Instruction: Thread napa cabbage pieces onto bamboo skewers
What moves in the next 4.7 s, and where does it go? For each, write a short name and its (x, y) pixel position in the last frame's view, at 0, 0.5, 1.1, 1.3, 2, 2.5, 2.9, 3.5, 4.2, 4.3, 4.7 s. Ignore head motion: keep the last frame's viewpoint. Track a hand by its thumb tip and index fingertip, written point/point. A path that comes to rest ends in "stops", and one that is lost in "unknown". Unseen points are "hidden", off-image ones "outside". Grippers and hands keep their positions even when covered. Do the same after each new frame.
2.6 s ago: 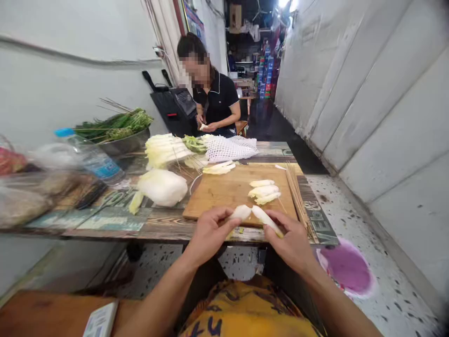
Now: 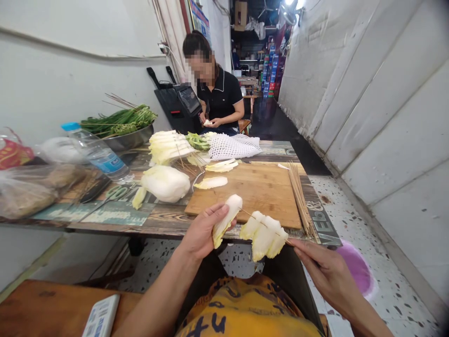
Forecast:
skewer with cabbage pieces: (265, 233) (262, 239) (261, 237) (264, 235) (258, 237) (256, 217) (235, 165) (163, 144) (165, 140) stops
small napa cabbage piece: (227, 219) (229, 223) (232, 224) (233, 226) (235, 224) (240, 197) (218, 152) (157, 135) stops
broad napa cabbage piece: (211, 183) (211, 183) (211, 183) (211, 183) (211, 183) (211, 183) (211, 183) (211, 183) (219, 181) (217, 180) (237, 187)
left hand: (231, 208)/(235, 207) (235, 212)/(238, 214) (238, 213)/(241, 214) (239, 215)/(245, 216) (241, 211)/(246, 209) (244, 210)/(232, 192) (210, 195)/(209, 186) (212, 205)/(219, 199) (214, 188)/(219, 178) (212, 184)/(216, 174) (233, 191)/(238, 187)
right hand: (298, 253)/(284, 243) (294, 252)/(282, 245) (290, 252)/(277, 241) (291, 250)/(279, 242) (278, 240)/(272, 246) (273, 224)/(276, 236) (247, 176)/(251, 185) (161, 141)/(167, 140) (283, 177)/(280, 180) (278, 180)/(276, 178) (225, 170)/(222, 164)

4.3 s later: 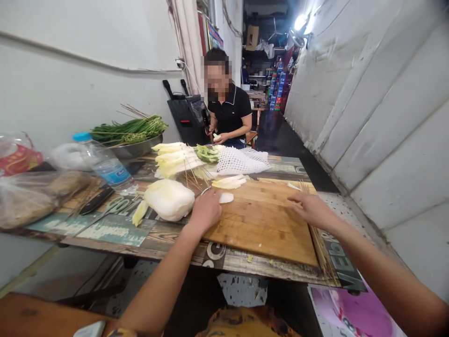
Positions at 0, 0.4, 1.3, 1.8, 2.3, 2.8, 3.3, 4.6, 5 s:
broad napa cabbage piece: (224, 198) (244, 208) (242, 207) (242, 207) (242, 207) (242, 206) (243, 206) (245, 271) (237, 265)
bamboo skewer: hidden hidden hidden hidden hidden (317, 211) (332, 169) (270, 263) (273, 266)
narrow napa cabbage piece: hidden hidden hidden (218, 151) (230, 186) stops
left hand: (218, 203)/(223, 192) (241, 214)/(246, 209) (237, 213)/(235, 197) (237, 213)/(236, 200) (238, 212)/(239, 200) (240, 213)/(241, 213) (244, 215)/(245, 210) (254, 269)/(259, 260) (241, 252)/(249, 250)
right hand: (291, 204)/(287, 201) (232, 187)/(229, 180) (215, 172)/(217, 169) (227, 149)/(230, 149) (282, 183)/(280, 184) (312, 211)/(316, 218) (326, 194)/(321, 194) (284, 284)/(268, 265) (299, 293)/(282, 273)

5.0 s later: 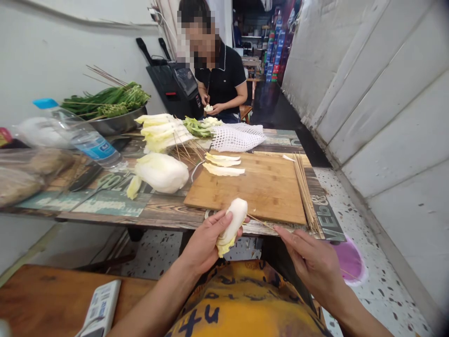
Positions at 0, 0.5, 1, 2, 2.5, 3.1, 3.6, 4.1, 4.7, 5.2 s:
broad napa cabbage piece: (232, 225) (233, 226) (237, 230) (244, 231) (274, 227) (275, 235) (281, 249) stops
bamboo skewer: (265, 224) (267, 225) (268, 228) (270, 229) (276, 210) (277, 218) (278, 225) stops
long napa cabbage piece: (224, 170) (224, 170) (224, 170) (224, 170) (227, 169) (237, 207) (229, 225) (227, 225) stops
left hand: (235, 213)/(243, 212) (236, 214)/(244, 217) (240, 219)/(250, 224) (253, 223)/(257, 226) (232, 178)/(240, 172) (246, 188)/(250, 192) (241, 205)/(240, 202) (243, 203)/(244, 203) (243, 202)/(242, 207) (240, 202)/(241, 207)
right hand: (287, 242)/(273, 229) (291, 244)/(276, 232) (291, 248)/(276, 235) (287, 241)/(275, 238) (297, 232)/(288, 229) (297, 236)/(286, 232) (305, 248)/(295, 248) (304, 248)/(292, 242) stops

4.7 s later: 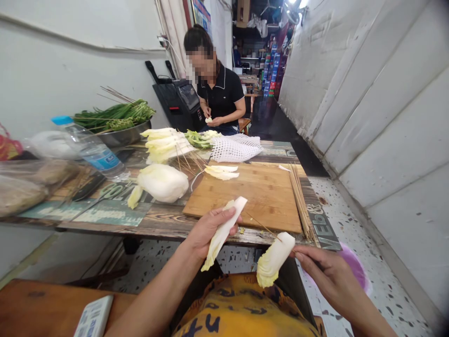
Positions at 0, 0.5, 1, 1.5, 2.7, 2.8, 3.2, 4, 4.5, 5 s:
broad napa cabbage piece: (275, 258) (275, 259) (274, 259) (275, 265) (272, 246) (273, 245) (276, 242) (275, 253) (275, 255) (279, 262)
bamboo skewer: (270, 231) (271, 231) (270, 231) (271, 234) (272, 216) (273, 216) (276, 215) (273, 225) (272, 226) (273, 229)
long napa cabbage piece: (223, 232) (222, 232) (224, 233) (227, 235) (262, 228) (264, 228) (266, 226) (265, 235) (264, 237) (266, 243)
long napa cabbage piece: (222, 174) (222, 174) (222, 174) (222, 174) (230, 174) (231, 174) (237, 199) (233, 223) stops
left hand: (238, 210)/(238, 215) (236, 210)/(237, 215) (239, 211)/(240, 219) (243, 215)/(243, 224) (226, 180)/(232, 177) (230, 179)/(233, 176) (242, 183)/(243, 190) (243, 201)/(244, 205) (244, 203)/(242, 206) (246, 210)/(245, 213)
right hand: (296, 256)/(284, 251) (297, 255)/(285, 253) (296, 257)/(285, 254) (297, 258)/(284, 253) (294, 243)/(282, 238) (294, 242)/(283, 239) (296, 241)/(286, 237) (296, 249)/(284, 245) (296, 251)/(284, 246) (300, 254)/(286, 249)

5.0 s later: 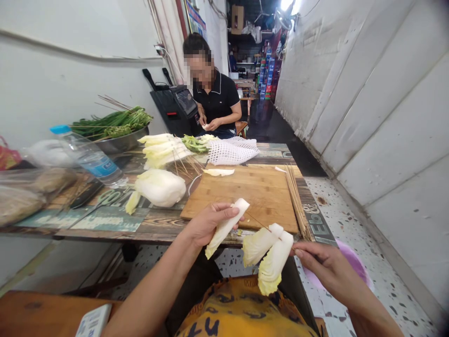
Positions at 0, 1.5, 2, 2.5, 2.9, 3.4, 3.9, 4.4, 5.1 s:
broad napa cabbage piece: (275, 262) (263, 251) (265, 247) (274, 245) (273, 247) (270, 254) (270, 255) (272, 259) (274, 258)
bamboo skewer: (269, 229) (261, 221) (264, 216) (277, 217) (275, 219) (270, 224) (270, 225) stops
long napa cabbage piece: (260, 243) (251, 235) (258, 228) (266, 228) (265, 229) (262, 233) (262, 235) (263, 236) (266, 236)
long napa cabbage piece: (227, 227) (237, 226) (247, 224) (260, 222) (258, 222) (253, 229) (252, 229) stops
narrow napa cabbage piece: (219, 171) (219, 171) (219, 171) (226, 174) (236, 203) (232, 215) (232, 215) stops
left hand: (241, 212)/(241, 215) (249, 215)/(248, 224) (238, 203)/(240, 197) (227, 176)/(227, 178) (243, 195)/(245, 198) (239, 200)/(242, 203) (240, 200)/(243, 206) (243, 206)/(246, 212) (244, 204)/(247, 211)
right hand: (295, 253)/(282, 249) (282, 239)/(271, 242) (284, 236)/(275, 242) (294, 239)/(285, 243) (293, 243)/(285, 245) (291, 247)/(282, 249) (291, 247)/(281, 248) (292, 250)/(281, 251) (294, 250)/(283, 249)

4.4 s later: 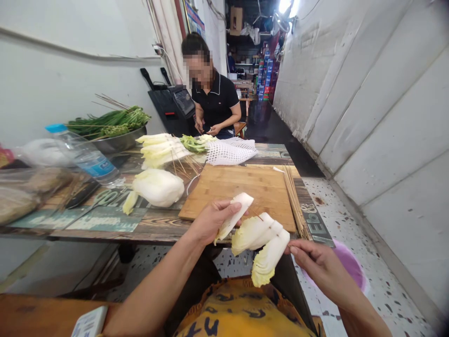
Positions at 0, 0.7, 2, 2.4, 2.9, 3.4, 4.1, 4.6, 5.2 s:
broad napa cabbage piece: (270, 257) (272, 257) (277, 252) (277, 251) (279, 250) (279, 249) (272, 244) (267, 247) (282, 240)
bamboo skewer: (269, 227) (271, 225) (272, 225) (273, 225) (274, 226) (273, 225) (267, 220) (259, 225) (273, 222)
long napa cabbage piece: (262, 235) (264, 235) (266, 235) (267, 235) (269, 235) (269, 235) (264, 228) (258, 231) (274, 224)
long napa cabbage piece: (251, 231) (254, 229) (258, 230) (259, 230) (260, 230) (260, 229) (255, 222) (251, 220) (262, 217)
narrow napa cabbage piece: (234, 215) (234, 216) (231, 219) (230, 219) (230, 220) (231, 221) (238, 224) (230, 228) (221, 232)
left hand: (242, 205)/(244, 211) (243, 203)/(245, 210) (238, 202)/(240, 208) (237, 201)/(240, 207) (240, 202)/(242, 211) (243, 205)/(245, 216) (245, 208)/(250, 220) (245, 219)/(248, 227) (230, 210)/(233, 214)
right hand: (289, 248)/(279, 249) (292, 248)/(281, 247) (299, 250)/(288, 245) (300, 251)/(290, 248) (302, 250)/(289, 245) (304, 250)/(291, 245) (297, 244)/(286, 241) (289, 246)/(275, 240) (305, 249)/(292, 242)

